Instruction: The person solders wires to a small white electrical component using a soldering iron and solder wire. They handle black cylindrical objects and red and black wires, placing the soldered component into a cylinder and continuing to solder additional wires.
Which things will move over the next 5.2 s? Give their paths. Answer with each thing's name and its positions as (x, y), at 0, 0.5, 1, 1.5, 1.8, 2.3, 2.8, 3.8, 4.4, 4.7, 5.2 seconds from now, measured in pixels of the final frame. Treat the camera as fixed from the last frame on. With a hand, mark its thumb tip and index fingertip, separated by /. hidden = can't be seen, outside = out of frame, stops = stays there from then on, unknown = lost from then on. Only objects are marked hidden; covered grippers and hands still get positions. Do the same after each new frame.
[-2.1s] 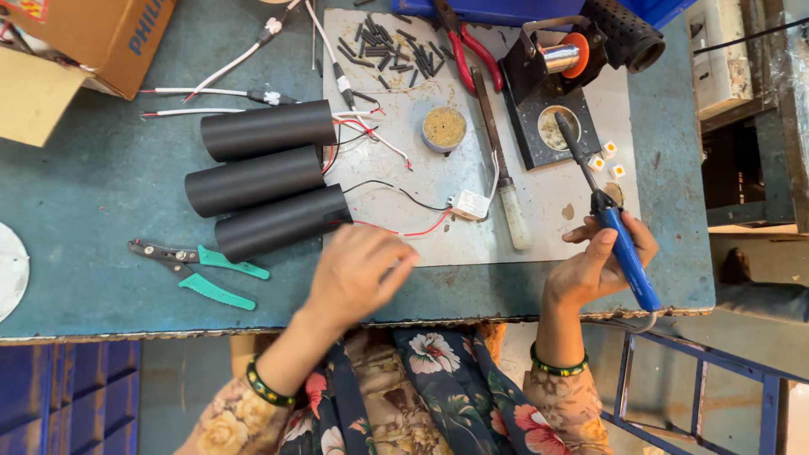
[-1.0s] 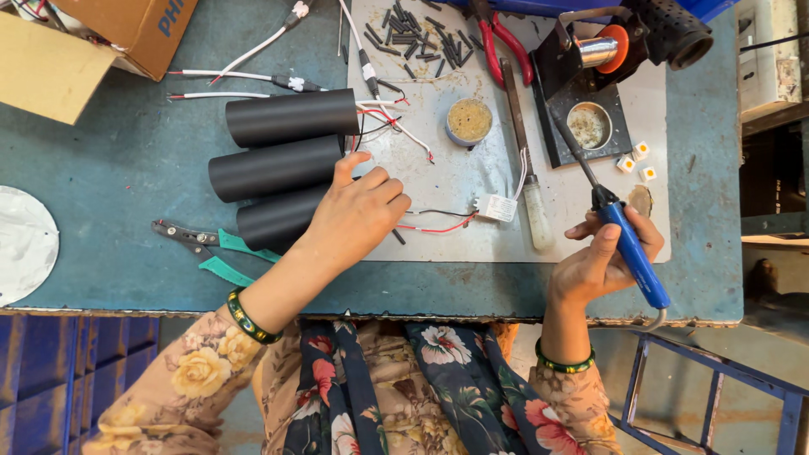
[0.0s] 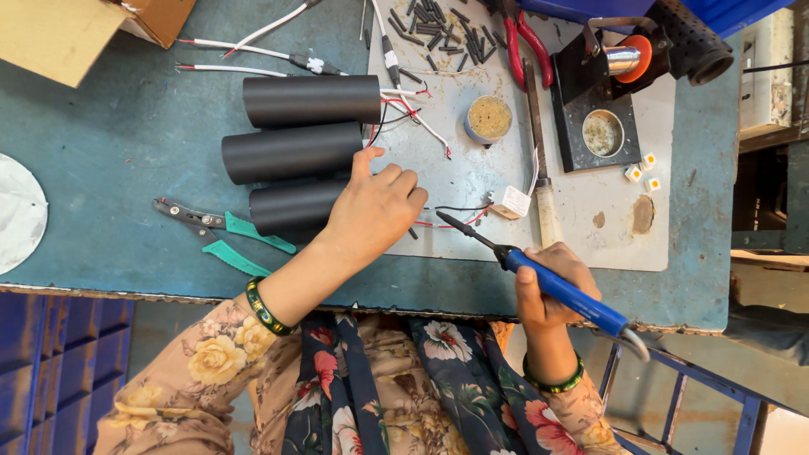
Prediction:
blue soldering iron: (528, 267) (515, 261) (504, 261) (498, 253) (495, 253) (488, 259) (512, 256) (769, 208) (732, 104) (717, 95) (717, 95)
right hand: (526, 266)/(542, 255) (514, 257)/(531, 248) (505, 253)/(521, 246) (499, 241)/(512, 237) (496, 242)/(510, 237) (487, 247)/(498, 242) (517, 247)/(533, 239) (787, 210)/(782, 199) (722, 93)/(734, 88) (635, 157)/(636, 147) (485, 211)/(490, 196)

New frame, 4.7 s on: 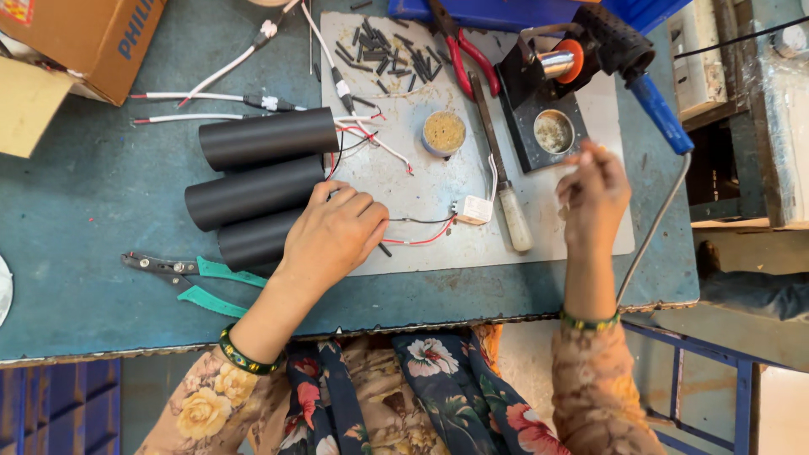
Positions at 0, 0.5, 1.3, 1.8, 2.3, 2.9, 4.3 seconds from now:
small white driver with wires: (474, 210) (473, 217) (472, 216) (479, 217) (487, 224) (483, 223) (474, 220)
left hand: (386, 225)/(379, 220) (386, 220)/(377, 217) (405, 221)/(401, 207) (415, 224)/(411, 213) (423, 215)/(418, 216) (399, 229)/(405, 204) (381, 209)/(387, 194)
right hand: (587, 155)/(587, 145) (452, 224)/(454, 210) (453, 227)/(453, 214) (457, 225)/(462, 211) (461, 224)/(467, 212) (461, 227)/(466, 217) (452, 228)/(457, 210)

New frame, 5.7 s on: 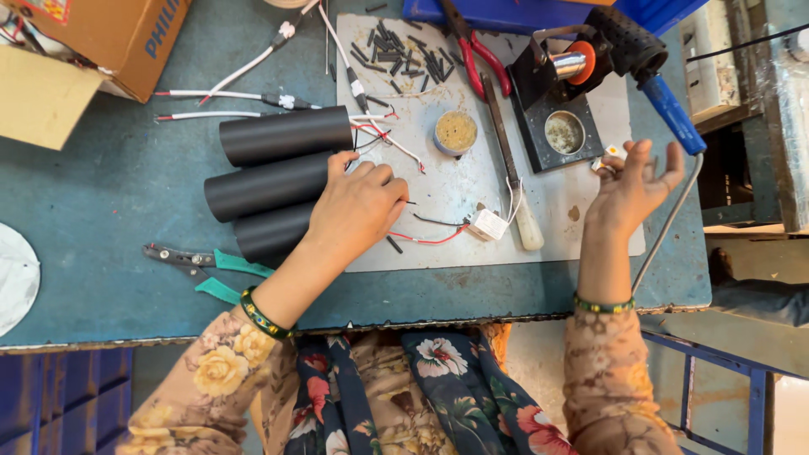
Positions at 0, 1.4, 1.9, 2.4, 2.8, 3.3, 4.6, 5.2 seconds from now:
blue soldering iron: (655, 88) (537, 113) (527, 115) (526, 115) (527, 118) (601, 132) (486, 239) (477, 239)
right hand: (646, 145)/(672, 144) (545, 113)/(552, 108) (539, 116)/(547, 109) (538, 117)/(546, 110) (540, 120)/(549, 111) (636, 133)/(613, 142) (515, 246)/(530, 236) (507, 245)/(522, 235)

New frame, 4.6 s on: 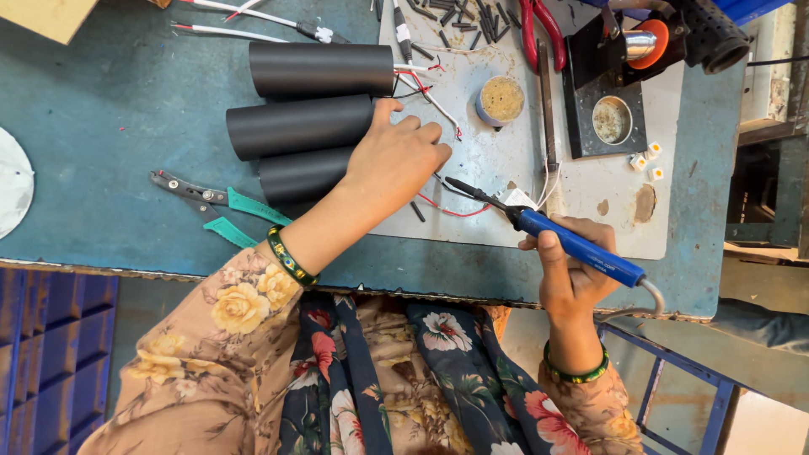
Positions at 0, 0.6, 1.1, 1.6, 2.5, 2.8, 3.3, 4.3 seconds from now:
blue soldering iron: (536, 225) (530, 223) (526, 223) (521, 225) (522, 224) (517, 223) (515, 219) (565, 220)
right hand: (546, 233)/(562, 225) (537, 231)/(555, 222) (533, 230)/(549, 220) (525, 230)/(541, 220) (526, 229)/(541, 220) (523, 228)/(537, 219) (519, 225)/(533, 215) (578, 225)/(592, 220)

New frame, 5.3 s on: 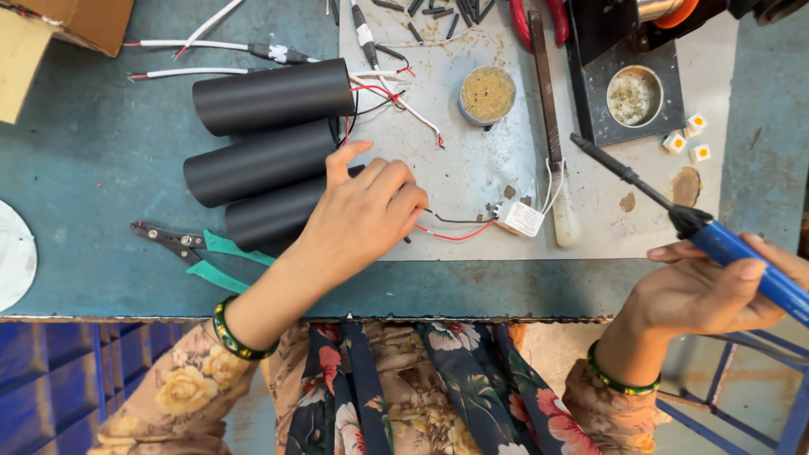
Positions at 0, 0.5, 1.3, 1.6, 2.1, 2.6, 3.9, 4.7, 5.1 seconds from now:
blue soldering iron: (714, 240) (738, 232) (752, 240) (755, 243) (753, 243) (732, 244) outside stops
black cylindrical housing: (288, 215) (288, 215) (288, 215) (288, 215) (288, 215) (288, 215) (298, 190) (353, 229) (348, 244)
small white driver with wires: (520, 219) (520, 219) (520, 219) (520, 219) (520, 219) (520, 219) (520, 219) (475, 225) (395, 274)
left hand: (416, 213)/(413, 208) (413, 235)/(418, 236) (417, 201)/(410, 212) (419, 179)/(410, 205) (419, 173)/(403, 202) (422, 172)/(398, 165) (344, 214)/(332, 151) (389, 259)/(355, 181) (391, 274)/(364, 198)
right hand: (761, 269)/(760, 246) (785, 272)/(754, 236) (796, 279)/(771, 235) (804, 281)/(781, 240) (800, 278)/(778, 244) (783, 271)/(778, 243) (790, 32)/(806, 11) (483, 250)/(497, 199) (429, 287)/(433, 265)

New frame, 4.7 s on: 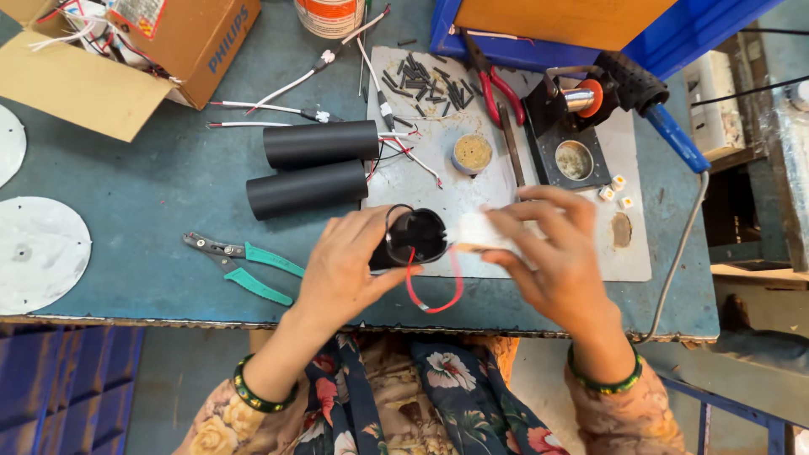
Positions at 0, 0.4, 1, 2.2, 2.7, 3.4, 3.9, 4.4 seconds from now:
black cylindrical housing: (394, 243) (390, 252) (395, 258) outside outside hidden hidden hidden
small white driver with wires: (480, 231) (436, 248) (417, 241) outside outside hidden hidden hidden
left hand: (415, 271)/(400, 209) (417, 283)/(407, 217) (414, 284)/(412, 221) outside outside (185, 75)/(158, 40) (369, 207)/(359, 164) (348, 192)/(354, 162)
right hand: (485, 255)/(493, 215) (453, 268)/(459, 244) (439, 271)/(437, 244) (402, 274)/(404, 273) unknown

